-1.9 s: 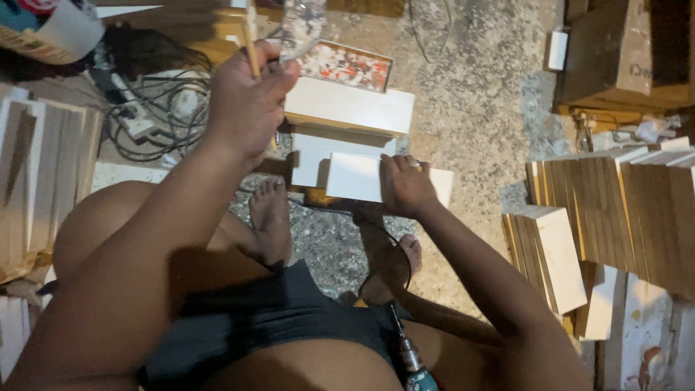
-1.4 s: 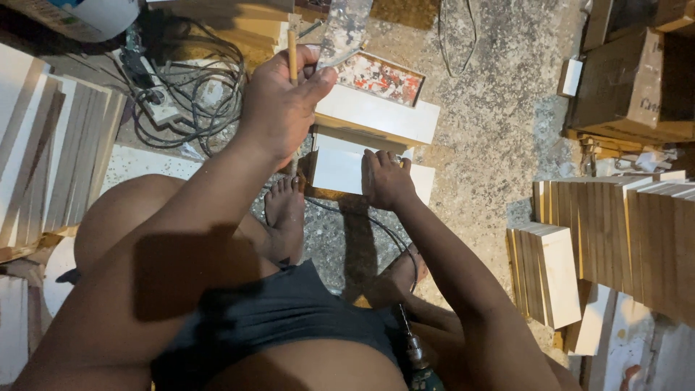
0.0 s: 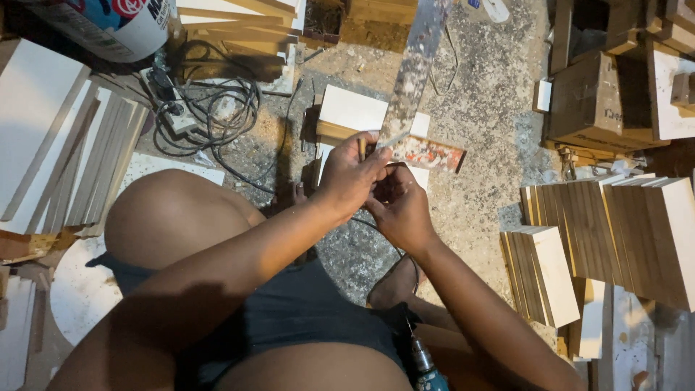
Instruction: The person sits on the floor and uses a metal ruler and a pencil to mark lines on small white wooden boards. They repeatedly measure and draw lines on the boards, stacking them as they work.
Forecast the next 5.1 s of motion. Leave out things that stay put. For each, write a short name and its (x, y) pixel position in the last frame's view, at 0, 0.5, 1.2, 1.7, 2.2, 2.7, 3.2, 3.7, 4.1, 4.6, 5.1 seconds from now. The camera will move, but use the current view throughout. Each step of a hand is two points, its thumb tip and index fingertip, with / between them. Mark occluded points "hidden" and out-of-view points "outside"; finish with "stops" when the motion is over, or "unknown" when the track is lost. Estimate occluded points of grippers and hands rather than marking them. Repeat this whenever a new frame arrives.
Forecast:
paint-spattered metal try square: (408, 98) (352, 112) (333, 156) stops
wooden pencil: (362, 150) (450, 194) (365, 211) (369, 210) (370, 212) (371, 210) (372, 206) (367, 171) (363, 168) (361, 167) (359, 182)
left hand: (388, 150)/(384, 147) (345, 163)/(343, 160) (320, 200)/(315, 195) (324, 182)/(317, 176) (323, 185)/(317, 179) stops
right hand: (361, 197)/(378, 181) (433, 184)/(440, 189) (355, 211)/(358, 200) (358, 209)/(363, 205) (359, 206)/(363, 199) (356, 209)/(362, 199) (355, 211)/(363, 196) (350, 177)/(347, 180) (346, 179)/(346, 180) (344, 178)/(345, 178) (352, 177)/(354, 172)

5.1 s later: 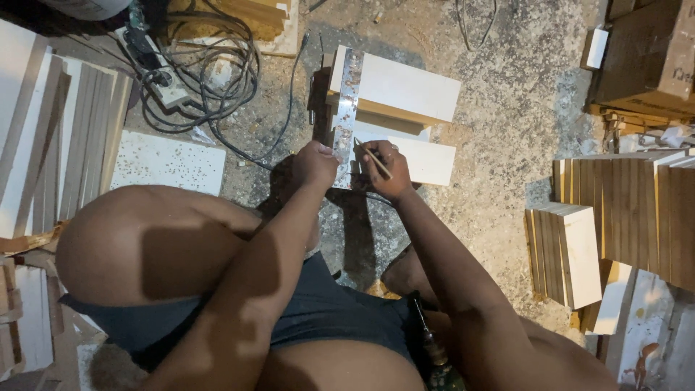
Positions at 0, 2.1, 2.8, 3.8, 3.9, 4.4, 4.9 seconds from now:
paint-spattered metal try square: (345, 124) hidden (442, 149) (457, 158) (448, 157) (450, 151) (453, 152)
wooden pencil: (374, 160) (534, 224) hidden (468, 186) (461, 191) (455, 196) (454, 196)
left hand: (333, 161)/(329, 156) (326, 164)/(316, 173) (429, 177)/(419, 169) (410, 218)/(417, 198) (406, 216)/(410, 196) (411, 210)/(417, 191) (412, 211)/(423, 193)
right hand: (366, 154)/(368, 147) (531, 214)/(526, 197) (502, 233)/(492, 222) (459, 180)/(465, 176) (457, 183)/(467, 177) (447, 192)/(460, 185) (445, 192)/(457, 186)

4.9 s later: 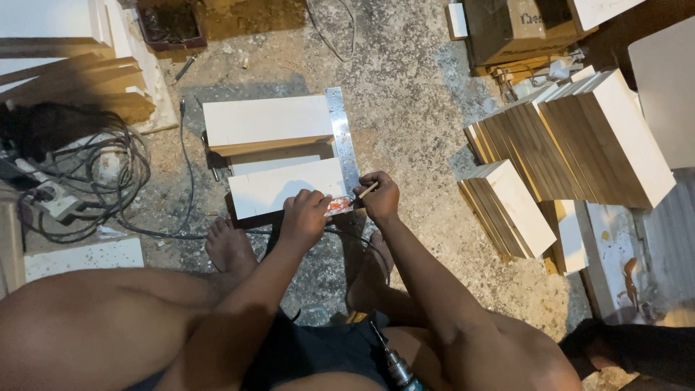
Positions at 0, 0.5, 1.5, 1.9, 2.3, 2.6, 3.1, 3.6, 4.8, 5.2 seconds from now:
paint-spattered metal try square: (344, 152) (355, 152) (343, 152) (351, 146) (346, 157) (342, 155) (343, 158) (343, 155) (344, 154) (389, 167)
wooden pencil: (367, 190) (365, 192) (358, 187) (393, 170) (385, 173) (367, 175) (354, 173) (350, 169) (355, 183) (397, 192)
left hand: (327, 220)/(330, 200) (332, 216)/(332, 203) (312, 212)/(317, 194) (327, 211)/(327, 195) (327, 220)/(328, 203) (325, 218)/(325, 205) (327, 220)/(326, 207) (329, 220)/(327, 206) (328, 222)/(328, 208) (360, 229)/(353, 218)
right hand: (357, 190)/(365, 180) (363, 194)/(366, 183) (358, 193)/(358, 180) (388, 164)/(383, 159) (377, 173)/(374, 172) (356, 182)/(356, 183) (348, 184)/(350, 185) (346, 187)/(351, 186) (345, 176)/(342, 169) (383, 196)/(395, 185)

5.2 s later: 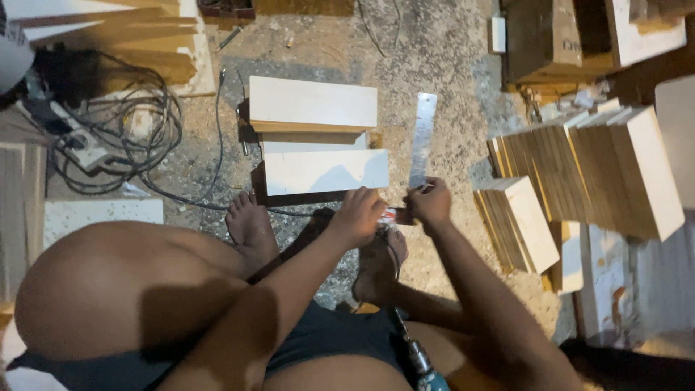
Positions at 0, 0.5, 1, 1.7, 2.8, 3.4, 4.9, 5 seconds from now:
paint-spattered metal try square: (419, 163) (578, 188) (594, 163) (586, 157) (556, 161) (498, 152) (369, 74) (368, 75)
wooden pencil: (424, 189) (598, 238) (603, 227) (598, 222) (573, 224) (523, 207) (386, 127) (384, 129)
small white wooden board: (326, 172) (328, 164) (320, 154) (321, 168) stops
small white wooden board: (313, 102) (313, 102) (313, 102) (303, 88) (317, 91) (320, 86) (307, 92) (307, 92)
left hand: (385, 219)/(380, 207) (334, 189)/(353, 144) (324, 179)/(338, 130) (324, 131)/(327, 93) (311, 127)/(336, 75) (322, 124)/(337, 72) (349, 137)/(352, 120) (349, 136)/(353, 119)
right hand: (409, 191)/(422, 182) (564, 222)/(581, 210) (576, 211)/(596, 196) (571, 205)/(591, 192) (548, 208)/(568, 190) (505, 190)/(516, 173) (380, 124)/(395, 109) (380, 125)/(393, 111)

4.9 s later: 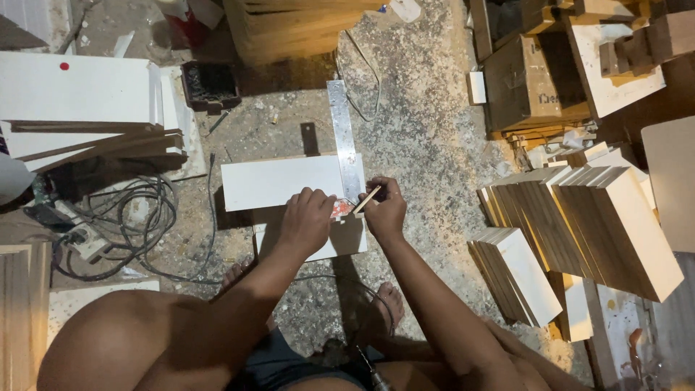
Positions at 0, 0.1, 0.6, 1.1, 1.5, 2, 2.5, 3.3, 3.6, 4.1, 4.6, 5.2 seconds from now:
wooden pencil: (367, 200) (366, 201) (369, 201) (370, 202) (370, 203) (371, 201) (370, 202) (386, 172) (364, 163) (356, 157) (364, 169) (360, 185)
right hand: (361, 197)/(374, 183) (361, 197)/(373, 184) (362, 197)/(374, 186) (359, 199)/(375, 185) (359, 199)/(375, 185) (360, 199)/(377, 184) (361, 198)/(373, 186) (372, 172)/(371, 174) (353, 175)/(355, 178) (348, 175)/(352, 177) (351, 167)/(353, 167) (349, 174)/(349, 172)

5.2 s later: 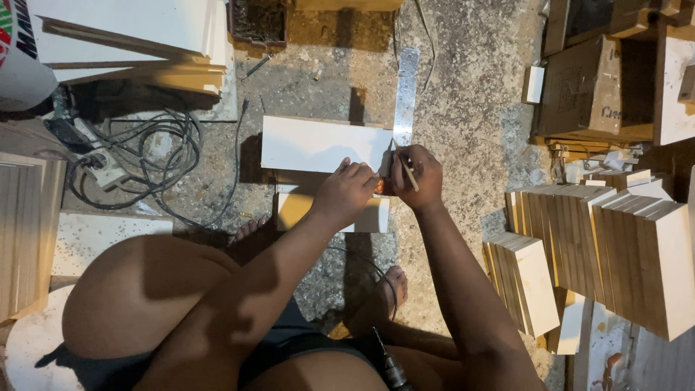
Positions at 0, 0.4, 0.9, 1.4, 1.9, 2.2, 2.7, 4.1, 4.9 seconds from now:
paint-spattered metal try square: (403, 128) (403, 127) (402, 138) (358, 130) (295, 124) (285, 119) stops
wooden pencil: (406, 168) (408, 163) (465, 200) (391, 200) (346, 190) (329, 187) (331, 187) (338, 150) (318, 133)
left hand: (371, 187)/(377, 179) (371, 187)/(375, 179) (373, 196)/(376, 178) (363, 195)/(356, 177) (265, 144)/(263, 136) (275, 144)/(270, 136) stops
right hand: (397, 154)/(397, 152) (398, 149)/(399, 146) (455, 174)/(448, 166) (356, 205)/(379, 186) (331, 185)/(336, 181) (310, 186)/(318, 181) (312, 187)/(319, 184) (315, 145)/(314, 148) (293, 146)/(301, 148)

